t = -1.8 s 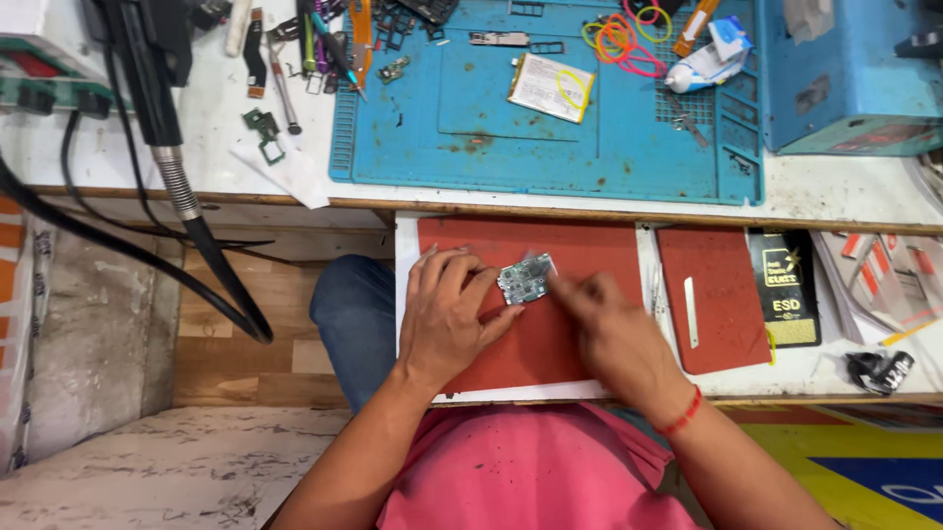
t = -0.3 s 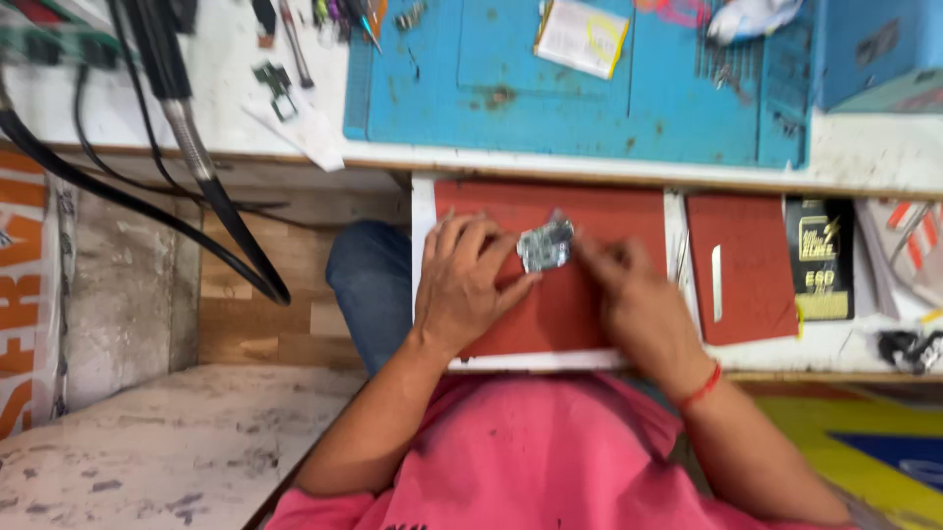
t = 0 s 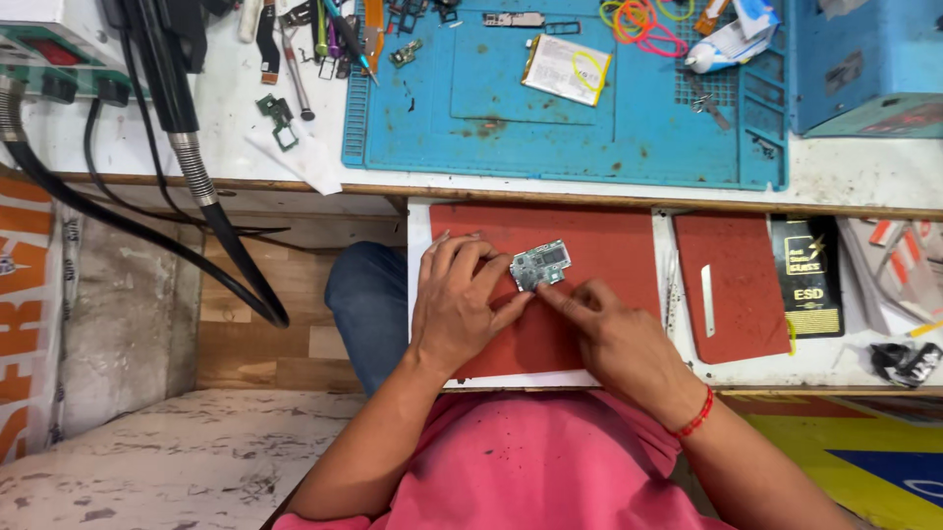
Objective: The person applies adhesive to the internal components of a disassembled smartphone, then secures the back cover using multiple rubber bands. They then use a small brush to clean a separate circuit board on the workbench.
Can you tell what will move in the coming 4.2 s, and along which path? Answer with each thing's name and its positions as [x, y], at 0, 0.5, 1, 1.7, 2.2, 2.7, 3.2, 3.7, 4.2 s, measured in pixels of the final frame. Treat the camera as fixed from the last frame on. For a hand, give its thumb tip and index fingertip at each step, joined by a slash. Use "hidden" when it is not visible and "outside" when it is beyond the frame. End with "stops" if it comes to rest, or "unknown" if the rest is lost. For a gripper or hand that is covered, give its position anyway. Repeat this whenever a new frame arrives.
purple toothbrush: [533, 283] [528, 281] [529, 282] [529, 288] [531, 279] [551, 268] [558, 253] [552, 246] [547, 243]

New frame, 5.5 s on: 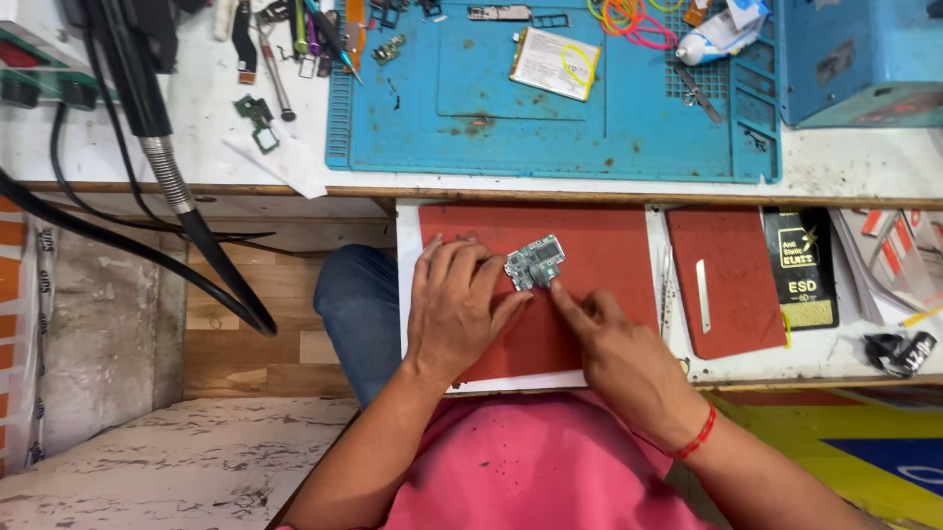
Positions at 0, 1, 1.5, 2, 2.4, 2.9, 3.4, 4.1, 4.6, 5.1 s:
purple toothbrush: [548, 281] [559, 245] [634, 254] [636, 244] stops
black hot air gun with hose: [137, 71] [137, 71] [142, 78] [453, 261] [516, 315] [432, 327] [428, 320] [408, 349] [424, 345] [448, 356]
left hand: [523, 294]/[498, 256] [518, 301]/[492, 261] [169, 132]/[144, 123] [395, 281]/[338, 248] [467, 405]/[443, 379] [445, 301]/[455, 283] [455, 319]/[457, 289] [446, 337]/[438, 304] [459, 330]/[444, 297] [479, 341]/[464, 306]
right hand: [595, 313]/[555, 258] [603, 299]/[578, 260] [644, 291]/[643, 265] [585, 337]/[624, 304] [536, 317]/[545, 278] [568, 289]/[568, 242] [573, 286]/[543, 234] [570, 282]/[536, 240] [564, 278]/[541, 239] [564, 275]/[543, 237]

